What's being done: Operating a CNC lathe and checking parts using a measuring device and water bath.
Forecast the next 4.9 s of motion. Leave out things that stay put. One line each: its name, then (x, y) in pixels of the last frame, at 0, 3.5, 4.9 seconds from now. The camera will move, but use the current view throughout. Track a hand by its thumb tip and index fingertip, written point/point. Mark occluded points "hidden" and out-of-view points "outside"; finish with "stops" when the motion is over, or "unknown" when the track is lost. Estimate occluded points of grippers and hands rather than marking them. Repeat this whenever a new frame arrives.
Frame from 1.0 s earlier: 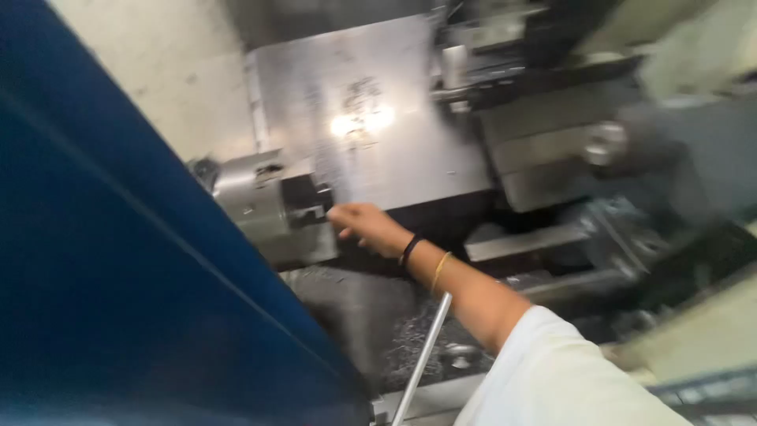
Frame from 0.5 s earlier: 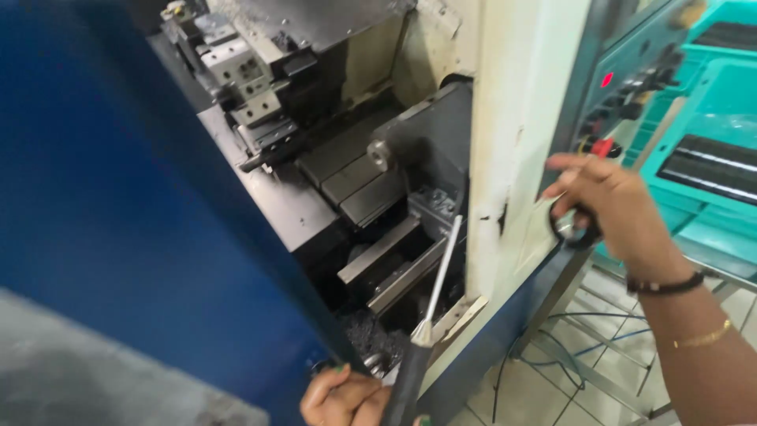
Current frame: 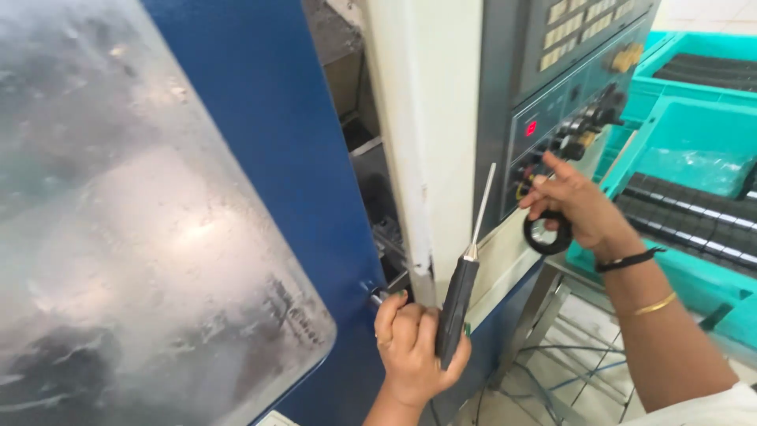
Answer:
blue sliding lathe door with window: (177, 213) outside outside
black air blow gun with metal nozzle: (457, 302) outside outside
black machined ring: (548, 232) outside outside
left hand: (460, 330)/(438, 311) outside outside
right hand: (540, 180)/(546, 158) outside outside

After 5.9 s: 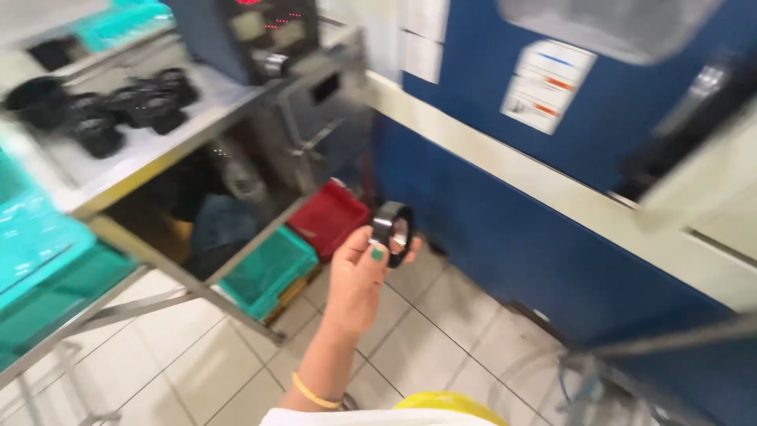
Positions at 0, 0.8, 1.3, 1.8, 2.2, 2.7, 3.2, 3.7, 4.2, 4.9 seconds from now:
black machined ring: (393, 233) (275, 164) (278, 68) (277, 69) (289, 71) (278, 66) (314, 94) (280, 69) (292, 77) (281, 70)
left hand: (380, 246)/(395, 242) (262, 252)/(265, 233) (272, 204)/(275, 194) (267, 186)/(274, 185) (262, 178)/(271, 178) (265, 165)/(275, 164) (297, 105)/(319, 117) (288, 82)/(267, 75) (280, 80)/(266, 74) (278, 89)/(264, 76)
right hand: (645, 301)/(687, 270) (267, 182)/(264, 128) (276, 90)/(272, 36) (273, 93)/(270, 42) (282, 76)/(292, 47) (275, 85)/(281, 39) (292, 103)/(304, 60) (288, 88)/(283, 56) (307, 69)/(319, 92) (294, 101)/(296, 70)

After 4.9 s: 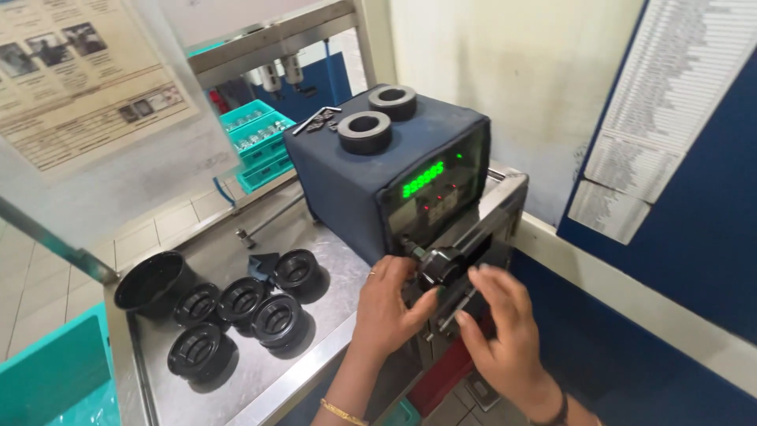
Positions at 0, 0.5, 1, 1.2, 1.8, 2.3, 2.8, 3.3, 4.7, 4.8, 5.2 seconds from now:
black machined ring: (440, 267) (435, 275) (294, 358) (233, 373) (255, 351) (241, 361) stops
stack of black rings: (201, 353) (201, 353) (201, 353) (201, 353) (201, 353) (182, 331) outside outside hidden hidden hidden
stack of black rings: (244, 304) (244, 304) (244, 304) (244, 304) (244, 304) (244, 304) (244, 304) (244, 304) (244, 304) (244, 304) (214, 292)
left hand: (435, 295)/(415, 272) (443, 300)/(412, 267) (324, 393)/(306, 368) (256, 388)/(242, 369) (263, 364)/(254, 353) (188, 358)/(186, 317) outside (128, 414)/(123, 414) (124, 400)/(99, 390) (179, 347)/(158, 313) (223, 293)/(218, 266)
right hand: (459, 317)/(469, 279) (429, 297)/(442, 249) (427, 394)/(431, 310) (424, 388)/(414, 323) (430, 399)/(411, 357) (401, 405)/(377, 369) (358, 405)/(337, 374) (372, 285)/(364, 279) (369, 287)/(361, 283) (366, 291)/(357, 287) (378, 286)/(367, 285)

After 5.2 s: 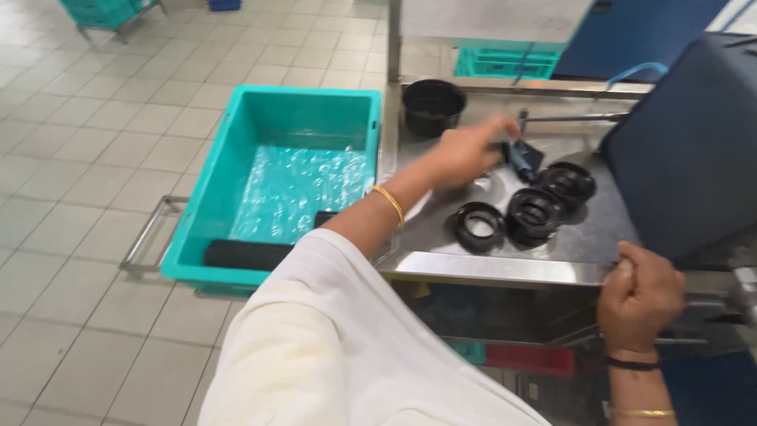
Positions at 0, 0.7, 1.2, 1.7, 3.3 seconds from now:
stack of black rings: (491, 154) (312, 227) (307, 228) hidden hidden
stack of black rings: (532, 215) (532, 215) (531, 206) (376, 134) hidden
stack of black rings: (567, 187) (567, 187) (567, 187) (567, 187) (282, 225)
left hand: (491, 159)/(506, 134) (305, 209)/(301, 214) (536, 230)/(572, 218) (384, 143)/(381, 116) (283, 184)/(275, 172)

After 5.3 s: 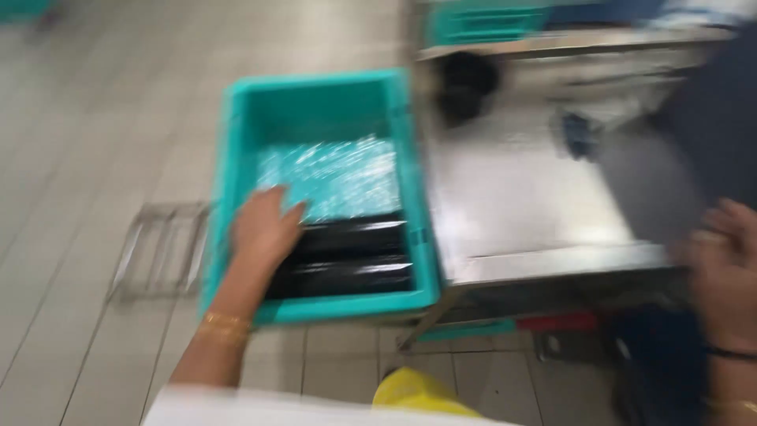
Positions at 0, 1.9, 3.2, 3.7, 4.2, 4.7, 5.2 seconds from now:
left hand: (305, 207)/(287, 195) outside outside outside outside outside outside

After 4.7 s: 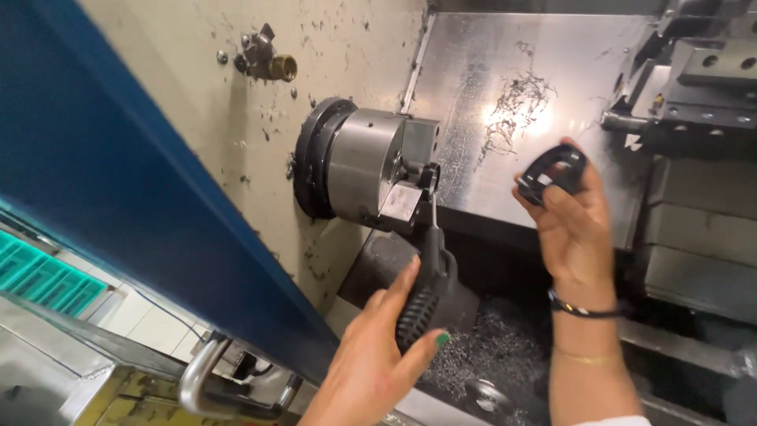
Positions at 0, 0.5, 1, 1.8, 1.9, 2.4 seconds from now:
black air blow gun with metal nozzle: (428, 286) (441, 286) (440, 288) (440, 298) (440, 299) (441, 305)
black machined ring: (551, 175) (456, 160) (445, 157) (436, 166) (436, 167) (441, 162)
left hand: (434, 337)/(407, 256) (443, 347)/(417, 269) (442, 350)/(417, 272) (444, 359)/(419, 284) (443, 360)/(417, 286) (445, 368)/(418, 290)
right hand: (546, 190)/(559, 144) (467, 161)/(452, 149) (458, 165)/(439, 142) (452, 172)/(427, 144) (451, 173)/(425, 144) (457, 168)/(433, 137)

